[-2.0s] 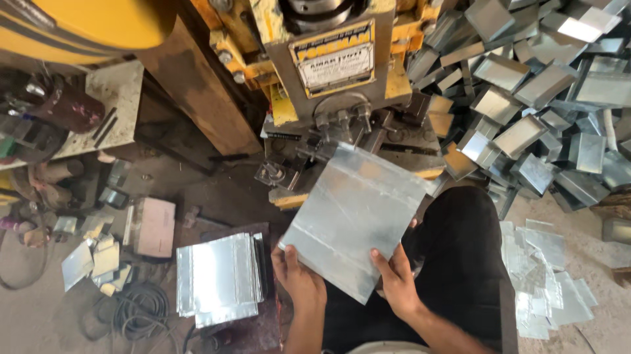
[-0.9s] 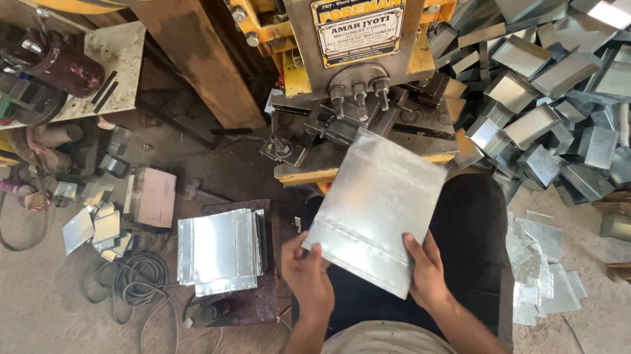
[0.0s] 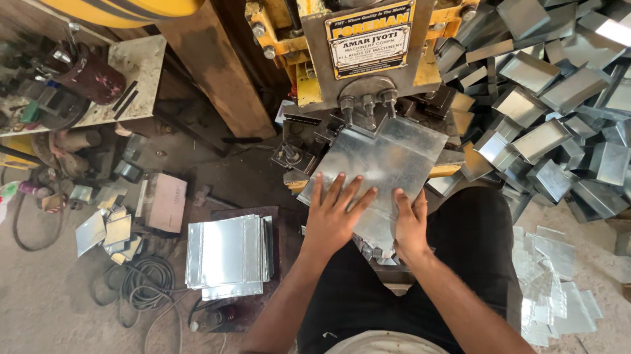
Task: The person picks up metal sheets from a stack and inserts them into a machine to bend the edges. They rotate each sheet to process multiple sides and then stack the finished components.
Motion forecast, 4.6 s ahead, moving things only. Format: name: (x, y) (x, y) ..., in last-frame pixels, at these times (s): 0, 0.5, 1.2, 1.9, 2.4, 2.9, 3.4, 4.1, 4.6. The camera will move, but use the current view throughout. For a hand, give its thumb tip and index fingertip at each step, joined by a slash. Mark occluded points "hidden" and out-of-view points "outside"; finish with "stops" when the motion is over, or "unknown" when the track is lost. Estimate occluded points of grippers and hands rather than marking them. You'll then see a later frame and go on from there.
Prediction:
square galvanized metal sheet: (373, 182) (374, 215) (366, 186) (356, 209) (375, 194) (378, 173) (367, 215) (368, 173) (404, 185)
left hand: (352, 207)/(374, 187) (356, 239)/(361, 223) (352, 204)/(336, 187) (341, 231)/(335, 212) (315, 282)/(354, 232) (351, 207)/(370, 186) (343, 252)/(338, 235) (342, 198)/(337, 187) (301, 198)/(309, 190)
right hand: (399, 192)/(405, 178) (420, 208)/(396, 199) (402, 177)/(399, 168) (417, 212)/(416, 186) (401, 207)/(403, 193) (399, 180)/(401, 168) (412, 218)/(403, 214) (396, 178)/(392, 175) (437, 194)/(437, 188)

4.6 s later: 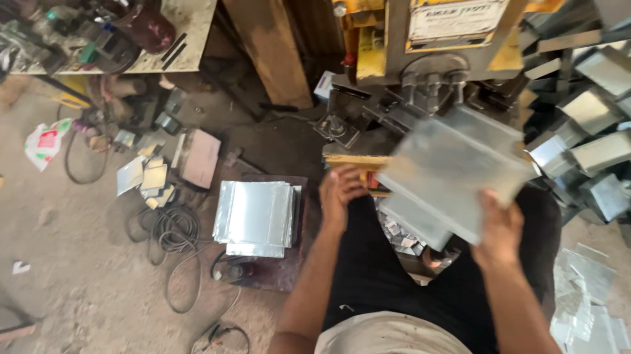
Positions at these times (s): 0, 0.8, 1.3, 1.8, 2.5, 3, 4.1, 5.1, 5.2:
square galvanized metal sheet: (454, 177) outside hidden hidden hidden hidden hidden hidden hidden
square galvanized metal sheet: (253, 213) (266, 212) (266, 211) (257, 218) (283, 211) (416, 202) (433, 169) (417, 170) (419, 164)
left hand: (339, 174)/(348, 167) (307, 211)/(291, 192) (304, 215)/(291, 201) (254, 220)/(221, 237) (250, 224)/(243, 213) (379, 178)/(369, 149) (395, 186)/(422, 172) (392, 189)/(383, 173) (390, 189)/(379, 175)
right hand: (491, 192)/(490, 185) outside outside unknown

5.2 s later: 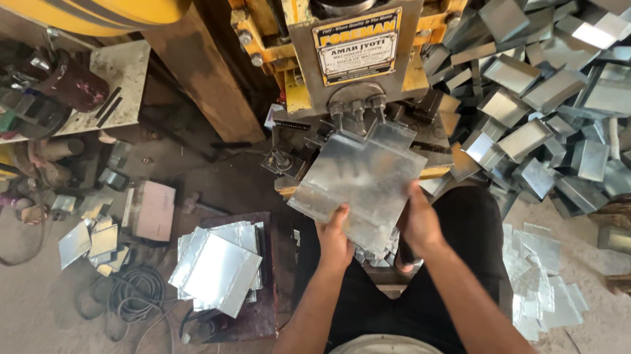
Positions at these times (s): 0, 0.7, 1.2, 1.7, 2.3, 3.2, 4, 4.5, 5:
square galvanized metal sheet: (359, 187) (356, 201) (377, 213) (371, 177) (373, 170) (363, 175) (497, 199) (623, 240) hidden
square galvanized metal sheet: (222, 273) (222, 273) (222, 273) (222, 273) (222, 273) (222, 273) (222, 273) (257, 251) (347, 222)
left hand: (344, 211)/(333, 199) (345, 225)/(337, 210) (325, 293)/(366, 254) (368, 263)/(365, 212) (353, 210)/(371, 192) (339, 201)/(332, 189) (272, 258)/(246, 241) (215, 252)/(211, 250) (244, 239)/(253, 234)
right hand: (413, 186)/(400, 179) (408, 212)/(397, 189) (401, 234)/(399, 222) (397, 188)/(401, 174) (419, 185)/(398, 175) (395, 182)/(394, 171) (535, 216)/(534, 203) outside (514, 236)/(502, 231)

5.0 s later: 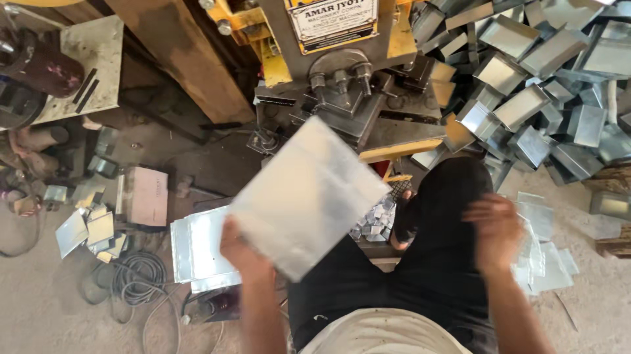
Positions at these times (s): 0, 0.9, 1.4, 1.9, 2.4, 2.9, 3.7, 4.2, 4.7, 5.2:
square galvanized metal sheet: (308, 199) (344, 166) (348, 179) (345, 198) (346, 169) (342, 214) (358, 152) (360, 192) (345, 174) (354, 165)
left hand: (230, 222)/(239, 217) (340, 217)/(351, 182) (337, 207)/(352, 189) (336, 228)/(325, 207) (334, 192)/(316, 178) (329, 236)/(337, 209) (338, 202)/(351, 171) (333, 227)/(341, 213) (324, 207)/(323, 194) (330, 189)/(326, 178)
right hand: (502, 208)/(490, 204) (371, 175)/(369, 169) (402, 180)/(376, 178) (381, 208)/(380, 193) (411, 174)/(401, 164) (396, 201)/(398, 175) (378, 164)/(382, 150) (412, 187)/(386, 177) (380, 184)/(381, 171) (382, 163)/(383, 152)

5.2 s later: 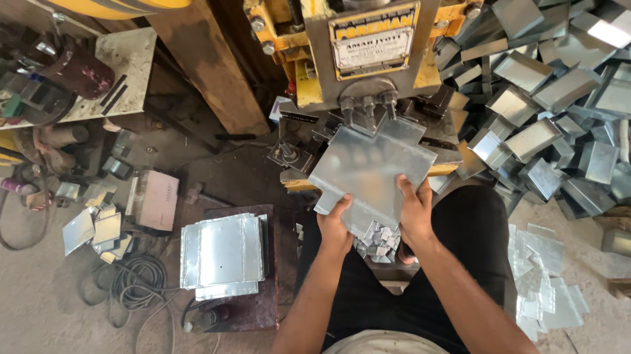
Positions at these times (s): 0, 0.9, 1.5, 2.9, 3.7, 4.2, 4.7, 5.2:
square galvanized metal sheet: (373, 177) outside (540, 257) hidden hidden hidden hidden hidden
metal sheet with small hole: (221, 252) (221, 252) (227, 244) (374, 181) (364, 215) (369, 180) (367, 179) (401, 211)
left hand: (347, 199)/(343, 188) (274, 217)/(258, 205) (226, 238)/(218, 221) (359, 233)/(370, 202) (341, 253)/(337, 233) (355, 202)/(345, 189) (352, 199)/(345, 191) (325, 310)/(372, 267)
right hand: (401, 177)/(401, 167) outside (575, 293)/(565, 285) (400, 190)/(398, 179) (396, 237)/(399, 215) (413, 180)/(413, 165) (427, 195)/(443, 173) (421, 240)/(422, 226)

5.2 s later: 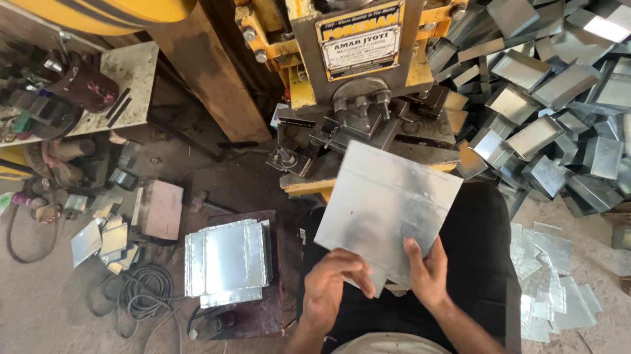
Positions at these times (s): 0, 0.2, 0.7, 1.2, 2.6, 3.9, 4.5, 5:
metal sheet with small hole: (387, 211) (374, 201) (370, 175) (357, 229) (366, 176) (579, 240) (543, 251) (543, 251)
square galvanized metal sheet: (226, 259) (226, 259) (226, 259) (226, 259) (226, 259) (226, 259) (250, 228) (338, 226)
left hand: (312, 307)/(359, 265) (331, 290)/(367, 261) (348, 220)/(362, 199) (339, 255)/(342, 239) (336, 198)/(328, 187) (249, 232)/(240, 217) (202, 240)/(197, 228) (254, 228)/(245, 222)
right hand: (410, 239)/(411, 226) (400, 218)/(400, 204) (395, 183)/(397, 171) (398, 230)/(384, 221) (392, 184)/(390, 174) (594, 248)/(624, 244) (602, 289)/(569, 280) (500, 237)/(473, 224)

